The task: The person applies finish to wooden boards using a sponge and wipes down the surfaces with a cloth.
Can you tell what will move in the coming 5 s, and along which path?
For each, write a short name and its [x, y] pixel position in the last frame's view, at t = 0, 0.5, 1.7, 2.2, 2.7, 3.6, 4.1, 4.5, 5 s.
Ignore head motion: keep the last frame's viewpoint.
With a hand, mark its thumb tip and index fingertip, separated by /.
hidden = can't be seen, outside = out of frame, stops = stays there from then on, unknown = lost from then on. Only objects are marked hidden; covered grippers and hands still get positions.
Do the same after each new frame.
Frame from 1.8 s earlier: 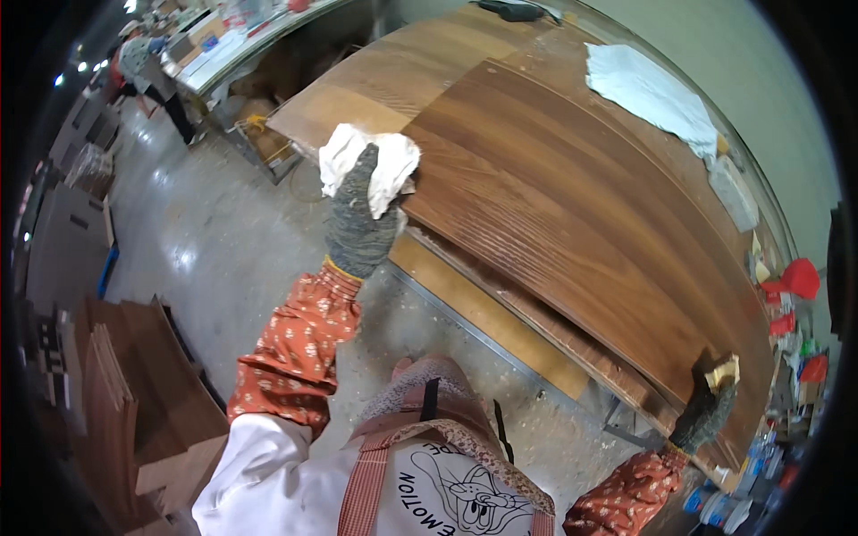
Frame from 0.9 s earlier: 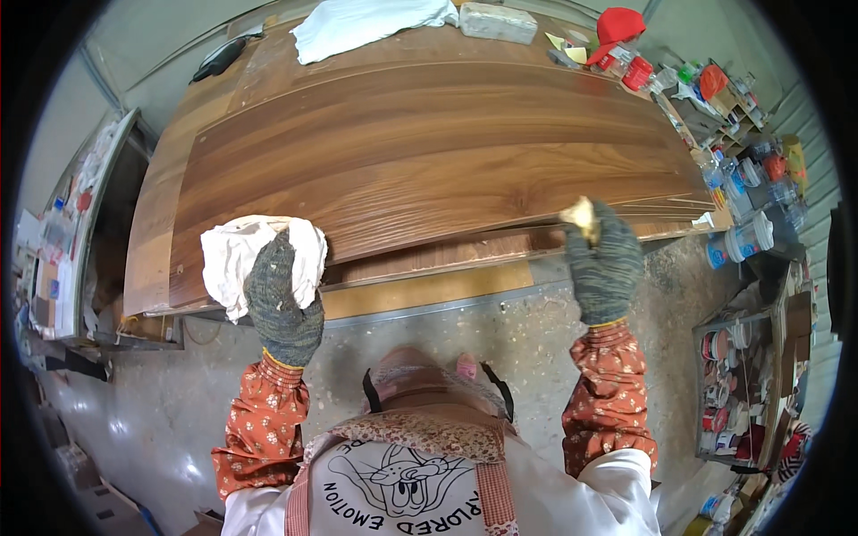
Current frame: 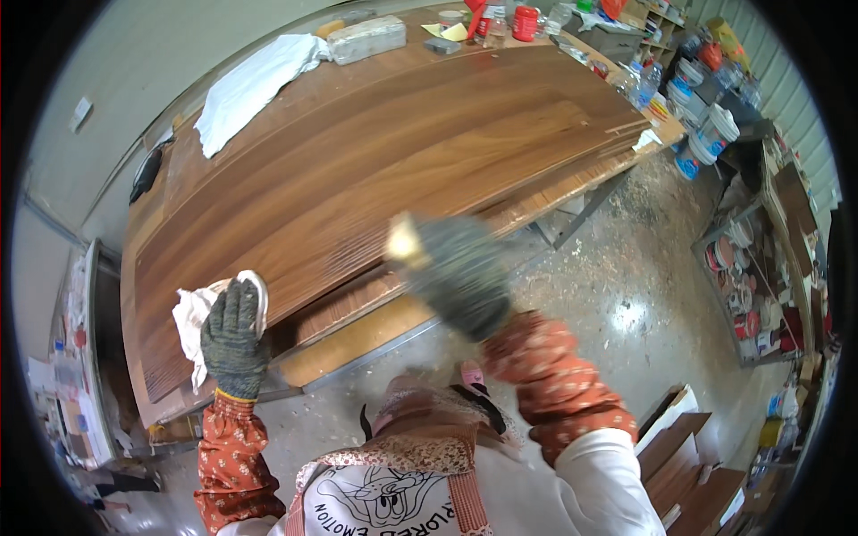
stained white rag: [208, 319] [204, 326] [430, 198] [181, 401] [169, 396] [207, 339] [461, 203] [463, 223] [579, 137]
yellow sponge: [404, 240] [604, 157] [615, 161] [554, 162] [510, 156] [662, 134] [641, 113] [598, 45] [597, 53]
long brown wooden board: [342, 201] [368, 190] [342, 212] stops
left hand: [253, 334]/[250, 288] [242, 336]/[239, 294] [512, 214]/[528, 180] [205, 377]/[181, 352] [202, 387]/[183, 361] [225, 338]/[191, 337] [494, 223]/[467, 197] [501, 240]/[472, 224] [625, 143]/[609, 114]
right hand: [403, 261]/[414, 231] [595, 161]/[613, 149] [616, 166]/[620, 152] [566, 158]/[563, 143] [527, 147]/[521, 138] [673, 133]/[666, 126] [646, 112]/[644, 113] [600, 52]/[599, 39] [574, 33]/[560, 9]

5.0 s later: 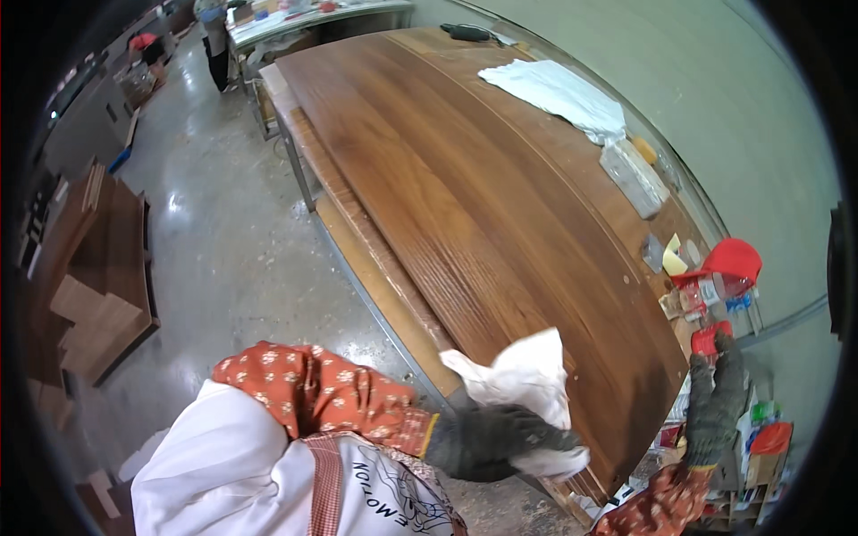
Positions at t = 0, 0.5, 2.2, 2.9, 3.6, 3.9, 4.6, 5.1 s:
stained white rag: [526, 382] [560, 394] [471, 299] [549, 436] [562, 432] [531, 319] [500, 317] [486, 310]
small dark scraper blade: [615, 503] [615, 503] [615, 503] [615, 503] [615, 503] [615, 503] [600, 506] [587, 507]
left hand: [530, 446]/[574, 424] [547, 369]/[602, 370] [309, 97]/[338, 96] [304, 101]/[338, 94] [310, 123]/[348, 98] [458, 249]/[512, 212] [473, 304]/[525, 284] [464, 302]/[506, 283]
right hand: [699, 371]/[726, 345] [547, 396]/[627, 357] [486, 310]/[515, 312] [573, 454]/[590, 452] [594, 418]/[613, 413] [545, 325]/[603, 322] [606, 500]/[606, 500] outside

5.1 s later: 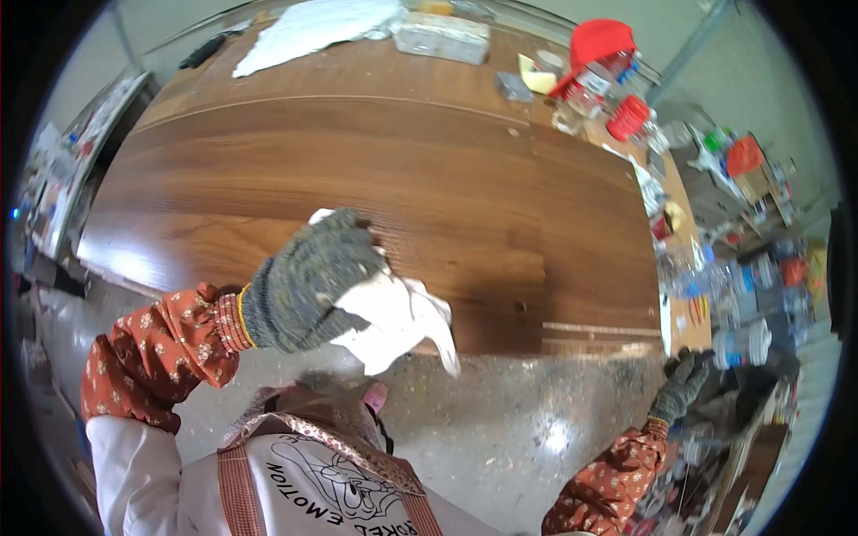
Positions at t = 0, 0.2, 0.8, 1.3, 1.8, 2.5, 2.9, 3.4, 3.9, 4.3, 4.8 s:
stained white rag: [389, 311] [314, 207] [153, 229] [164, 230] [156, 233] [154, 236] [154, 231] [158, 232] [258, 160] [203, 249] [201, 252]
small dark scraper blade: [648, 370] [639, 370] [509, 321] [519, 318] [260, 292] [252, 215] [275, 203] [279, 225] [460, 226] [470, 232] [479, 233]
left hand: [362, 324]/[383, 268] [297, 235]/[291, 192] [135, 235]/[153, 223] [143, 239]/[160, 225] [164, 257]/[149, 234] [161, 254]/[148, 235] [165, 251]/[150, 229] [153, 241]/[151, 227] [271, 187]/[283, 176] [204, 291]/[205, 268] [202, 298]/[207, 268]
right hand: [690, 357]/[692, 350] [625, 388]/[643, 364] [515, 344]/[534, 319] [516, 349]/[543, 317] [314, 329]/[307, 290] [276, 244]/[287, 214] [293, 244]/[311, 213] [305, 260]/[312, 228] [473, 247]/[485, 225] [486, 254]/[493, 229] [489, 253]/[495, 225]

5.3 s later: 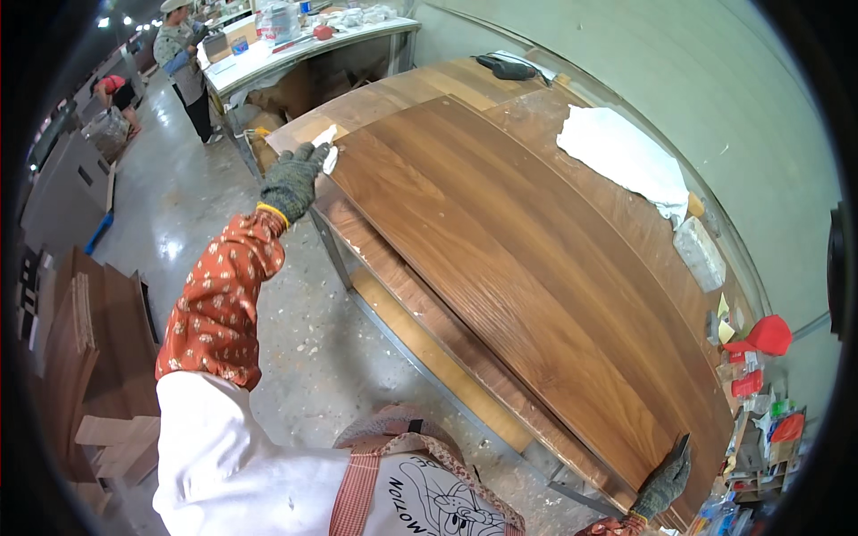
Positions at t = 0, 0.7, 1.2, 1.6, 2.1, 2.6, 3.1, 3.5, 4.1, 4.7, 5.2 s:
stained white rag: [326, 147] [447, 152] [685, 357] outside [661, 416] [665, 421] [657, 420] [647, 442] [644, 439] [692, 505] [660, 495]
long brown wooden board: [516, 268] [576, 329] [620, 362] stops
small dark scraper blade: [682, 444] [677, 467] [688, 534] [695, 518] stops
blue-tinted plastic bottle: [718, 515] [718, 515] [718, 515] [718, 515] [718, 515] [710, 519] [747, 517] [680, 472] [669, 488] [701, 524] [712, 514]
left hand: [308, 175]/[326, 149] [425, 159]/[432, 141] [669, 371]/[679, 357] outside/[691, 527] [669, 409]/[671, 402] [669, 423]/[668, 405] [662, 414]/[676, 391] [655, 427]/[662, 410] [642, 443]/[648, 428] [705, 487]/[708, 491] [664, 496]/[669, 473]
right hand: [675, 456]/[687, 441] [673, 487]/[679, 476] outside [683, 529]/[689, 523] [707, 524]/[713, 524] [693, 505]/[701, 504] [722, 521]/[746, 510] [678, 487]/[706, 459] [674, 501]/[691, 476] outside/[703, 524] [699, 508]/[710, 504]

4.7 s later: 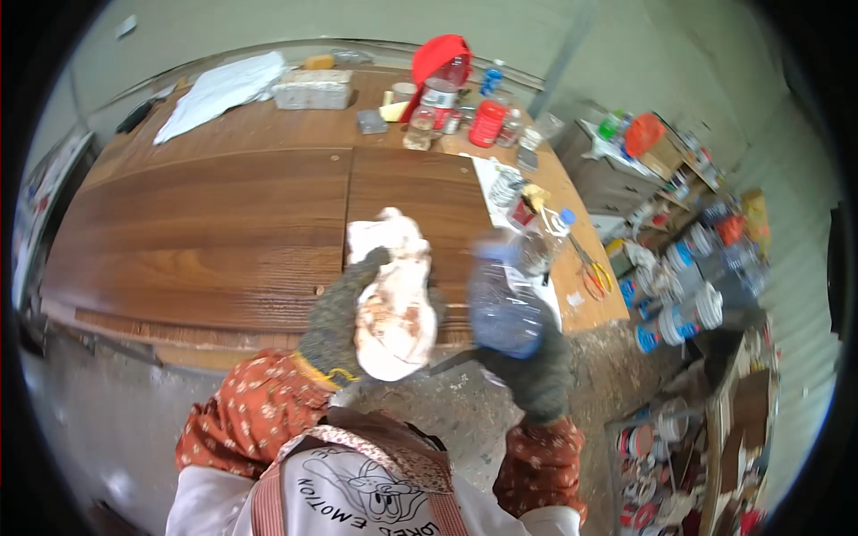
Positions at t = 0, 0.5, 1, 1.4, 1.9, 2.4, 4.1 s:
stained white rag: [393, 295] [227, 323] [267, 306] [181, 296] [80, 277] [71, 282] [434, 381]
long brown wooden board: [201, 234] [201, 234] [201, 234] [201, 234] [165, 247] [139, 249] [187, 270]
blue-tinted plastic bottle: [505, 301] [610, 266] [592, 269] stops
left hand: [372, 257]/[410, 256] [194, 322]/[210, 292] [260, 326]/[236, 281] [171, 321]/[166, 287] [85, 305]/[74, 277] [75, 304]/[62, 280] [428, 418]/[447, 406]
right hand: [482, 351]/[517, 297] [582, 275]/[597, 259] [598, 243]/[614, 234] [390, 257]/[400, 210] [320, 260]/[319, 225] [304, 258]/[311, 231] [417, 429]/[449, 389]

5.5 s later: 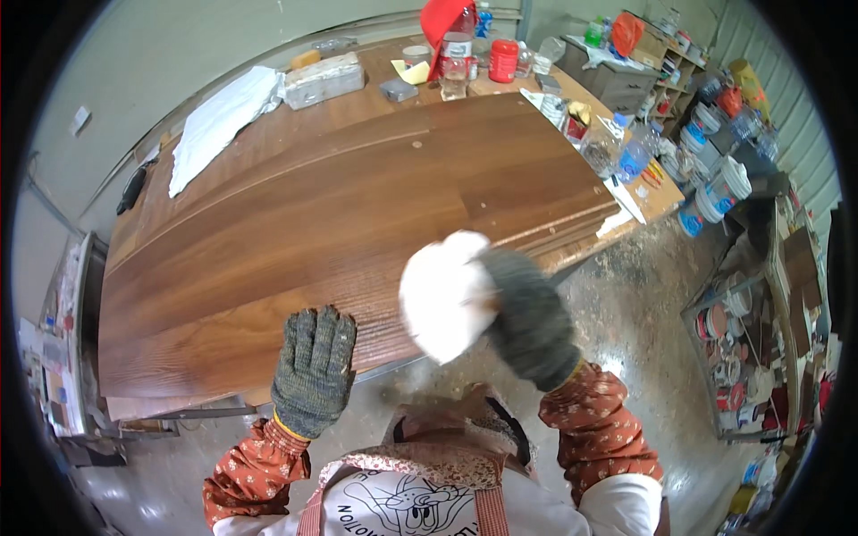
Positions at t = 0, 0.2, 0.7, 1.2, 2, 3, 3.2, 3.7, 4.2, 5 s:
stained white rag: [446, 295] [404, 266] [359, 151] [435, 267] outside [258, 178] [242, 348] [304, 116] [334, 82] [133, 317]
long brown wooden board: [295, 268] [291, 261] [289, 268] [291, 351] [259, 416] [243, 330] [252, 321] [231, 293] [217, 327] [220, 339]
left hand: [341, 372]/[345, 322] [332, 372]/[339, 325] [357, 396]/[330, 381] [326, 467]/[313, 441] outside/[316, 535] outside outside outside [187, 522]/[178, 514] [149, 465]/[155, 471]
right hand: [494, 300]/[484, 264] [436, 256]/[411, 225] [379, 137]/[372, 134] [473, 261]/[446, 228] outside [259, 192]/[249, 188] [263, 318]/[230, 317] [320, 106]/[321, 107] [356, 88]/[359, 80] [132, 308]/[141, 306]

